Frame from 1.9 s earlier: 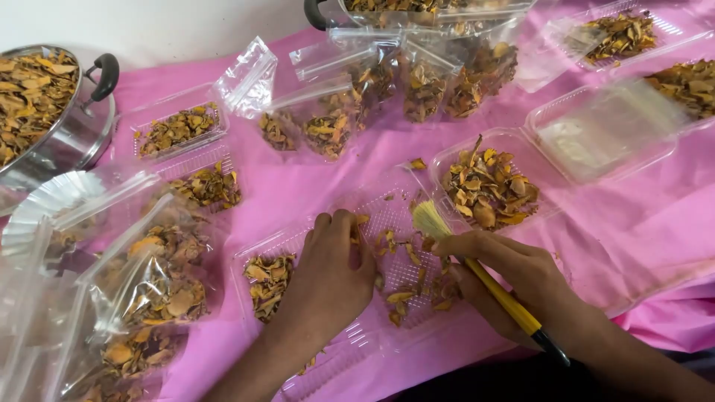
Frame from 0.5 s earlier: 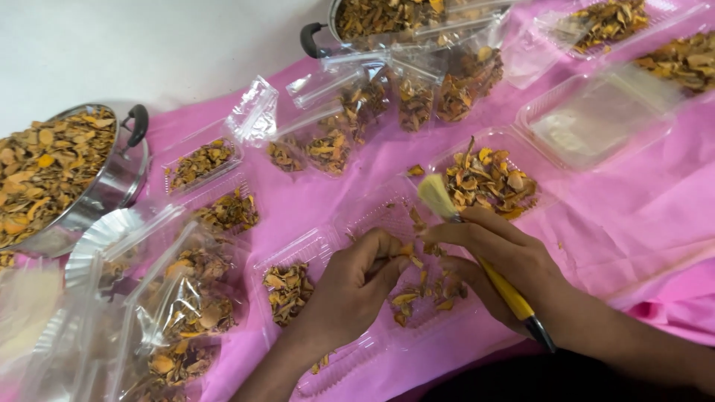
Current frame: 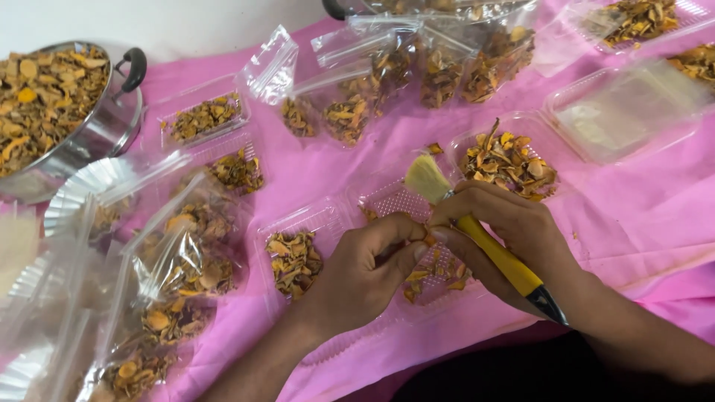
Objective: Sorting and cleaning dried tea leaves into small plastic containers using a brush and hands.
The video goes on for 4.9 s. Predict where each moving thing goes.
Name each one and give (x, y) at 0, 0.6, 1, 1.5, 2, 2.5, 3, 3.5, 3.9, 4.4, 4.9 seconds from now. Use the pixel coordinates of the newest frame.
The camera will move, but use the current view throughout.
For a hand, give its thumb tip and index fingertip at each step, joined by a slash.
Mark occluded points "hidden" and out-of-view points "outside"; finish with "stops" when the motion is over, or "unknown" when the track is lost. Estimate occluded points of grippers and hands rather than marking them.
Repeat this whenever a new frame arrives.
yellow-handled paintbrush: (485, 242) (517, 282) (478, 252) (476, 262) (551, 262) (471, 242) (553, 207) (481, 232) (482, 231) (542, 233) (533, 224)
orange dried slice: (429, 238) (426, 235) (423, 233) (422, 233) (409, 216) (410, 221) hidden hidden hidden hidden hidden
small tan dried slice: hidden hidden hidden hidden hidden hidden hidden (419, 220) (415, 215) (397, 210) (396, 212)
left hand: (426, 245)/(427, 260) (408, 228)/(405, 247) (418, 239)/(405, 260) (421, 249)/(423, 260) (392, 216)/(387, 240) (394, 226)/(401, 237) (372, 222)/(375, 231) (407, 221)/(406, 234) (400, 222)/(398, 239) (385, 224)/(376, 240) (384, 223)/(378, 244)
right hand: (436, 232)/(436, 231) (465, 270)/(472, 240) (449, 242)/(420, 222) (437, 250)/(428, 239) (485, 241)/(476, 217) (415, 221)/(420, 226) (512, 176)/(491, 182) (436, 224)/(427, 215) (437, 223)/(436, 225) (484, 204)/(488, 202) (491, 204)/(487, 192)

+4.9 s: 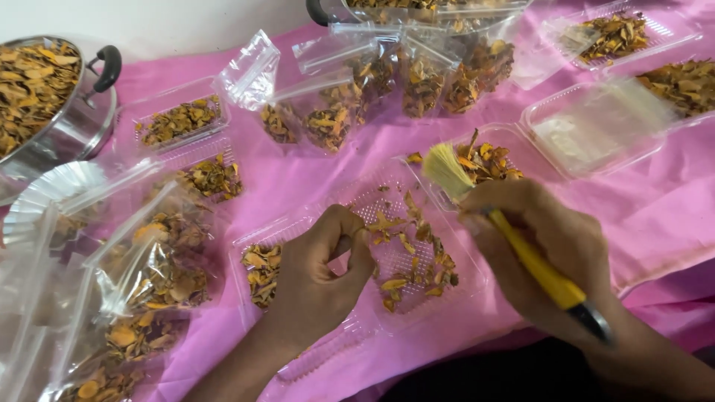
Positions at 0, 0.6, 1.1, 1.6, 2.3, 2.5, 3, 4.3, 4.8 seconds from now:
yellow-handled paintbrush: (514, 241) (510, 248) (520, 292) (499, 235) (531, 227) (495, 251) (477, 262) (453, 259) (513, 271)
small tan dried slice: (379, 224) hidden hidden (405, 232) hidden hidden hidden hidden hidden
thin pale dried slice: hidden hidden hidden hidden hidden (404, 231) (413, 244) (400, 243) (397, 230)
left hand: (367, 236)/(360, 256) (380, 243)/(366, 274) (387, 243)/(368, 272) (393, 244)/(408, 239) (372, 259)/(377, 271) (403, 241)/(394, 254) (404, 251)/(405, 260) (393, 253)/(391, 256) (386, 242)/(378, 259)
right hand: (473, 220)/(469, 207) (462, 214)/(456, 181) (462, 267)/(443, 250) (453, 205)/(447, 226) (488, 201)/(466, 199) (452, 235)/(438, 231) (424, 249)/(424, 249) (411, 249)/(408, 232) (468, 246)/(463, 212)

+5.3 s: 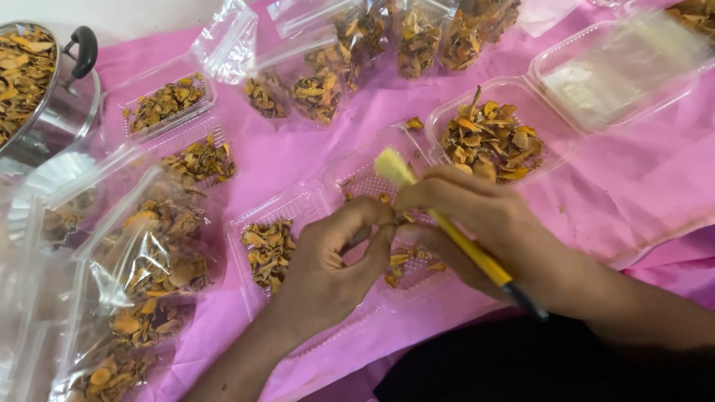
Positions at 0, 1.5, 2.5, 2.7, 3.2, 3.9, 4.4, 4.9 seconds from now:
yellow-handled paintbrush: (458, 236) (484, 219) (472, 235) (468, 237) (516, 278) (507, 233) (504, 214) (551, 187)
thin pale dried slice: (400, 219) (401, 215) (405, 231) (407, 234) (395, 214) (402, 216) hidden hidden
left hand: (391, 234)/(395, 240) (385, 229)/(386, 237) (397, 235)/(397, 243) (398, 238)/(403, 246) (389, 226)/(378, 248) (390, 229)/(387, 247) (395, 231)/(407, 220) (356, 212)/(359, 222)
right hand: (405, 237)/(393, 209) (441, 206)/(431, 184) (424, 247)/(418, 216) (423, 235)/(412, 222) (463, 254)/(464, 216) (455, 209)/(443, 200) (457, 199)/(449, 201) (525, 163)/(512, 161)

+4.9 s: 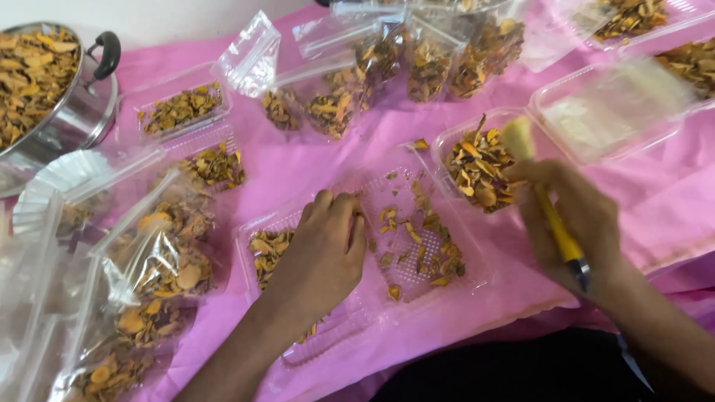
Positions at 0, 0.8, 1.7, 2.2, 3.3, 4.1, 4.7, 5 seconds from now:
yellow-handled paintbrush: (547, 209) (554, 209) (588, 225) (589, 229) (494, 229) (538, 267) (508, 289) (507, 292)
rounded yellow-orange dried slice: (421, 144) (421, 144) (408, 155) (400, 161) (436, 220) (403, 202) stops
left hand: (361, 221)/(363, 232) (364, 208)/(364, 221) (411, 129)/(419, 123) (393, 170)/(375, 179) (427, 231)/(412, 246) (399, 224)/(386, 226) (391, 218)/(383, 222) (394, 215)/(388, 222)
right hand: (524, 185)/(512, 183) (533, 193)/(516, 174) (560, 206)/(544, 184) (552, 212)/(567, 182) (453, 218)/(434, 199) (494, 239)/(485, 220) (466, 271)/(450, 256) (464, 272)/(446, 266)

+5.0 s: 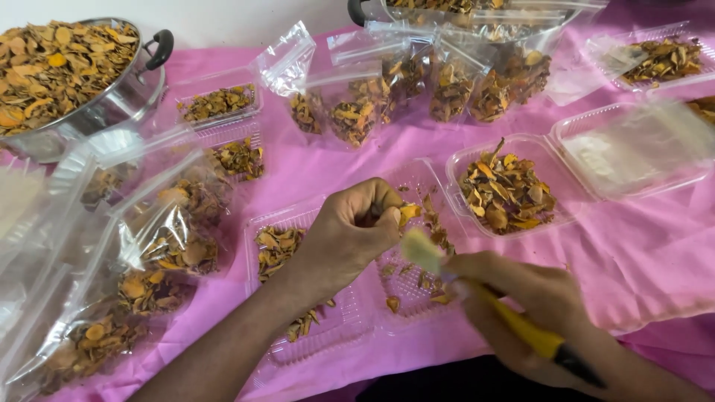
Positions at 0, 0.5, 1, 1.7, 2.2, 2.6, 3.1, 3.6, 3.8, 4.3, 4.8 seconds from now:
yellow-handled paintbrush: (502, 312) (472, 256) (498, 245) (529, 275) (511, 276) (506, 275) (500, 277) (525, 292) (487, 252) (606, 164) (558, 231)
rounded yellow-orange dried slice: (408, 213) (417, 240) (432, 236) hidden hidden hidden hidden hidden hidden hidden hidden
round brownish dried slice: hidden hidden hidden hidden hidden hidden hidden (409, 207) (430, 222) (548, 149) hidden
left hand: (397, 222)/(389, 228) (414, 240)/(409, 252) (422, 235)/(418, 247) (394, 206)/(387, 230) (395, 214)/(384, 234) (377, 219)/(369, 231) (408, 221)/(409, 226) (401, 220)/(389, 228) (417, 227)/(420, 243) (370, 199)/(376, 205) (420, 225)/(417, 190)
right hand: (459, 285)/(442, 277) (429, 250)/(430, 237) (447, 244)/(441, 234) (507, 266)/(497, 234) (493, 276)/(482, 246) (489, 276)/(472, 247) (475, 270)/(470, 234) (499, 283)/(475, 272) (469, 256)/(439, 235) (561, 160)/(563, 148) (526, 240)/(503, 218)

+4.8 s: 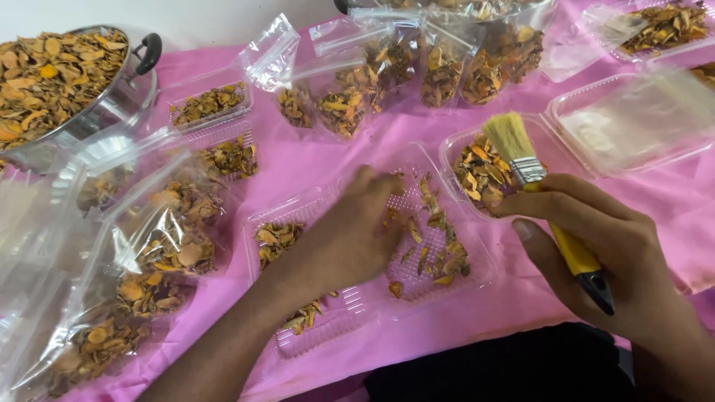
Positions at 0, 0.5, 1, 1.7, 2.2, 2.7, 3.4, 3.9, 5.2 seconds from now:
yellow-handled paintbrush: (554, 218) (498, 250) (511, 250) (567, 236) (529, 228) (522, 236) (583, 270) (480, 232) (488, 234)
narrow brown dried slice: hidden (459, 256) (438, 225) (432, 203) (440, 216) (455, 232) (424, 204) (437, 225) hidden
left hand: (415, 218)/(413, 182) (466, 269)/(447, 275) (425, 224)/(415, 242) (421, 208)/(409, 227) (427, 221)/(411, 240) (443, 243)/(450, 251) (410, 207)/(395, 227) (432, 221)/(448, 226) (430, 223)/(417, 240)
right hand: (521, 228)/(497, 207) (480, 267)/(455, 259) (493, 255)/(470, 238) (544, 216)/(522, 200) (505, 234)/(488, 220) (469, 232)/(471, 229) (569, 254)/(543, 229) (449, 237)/(444, 232) (477, 253)/(457, 233)

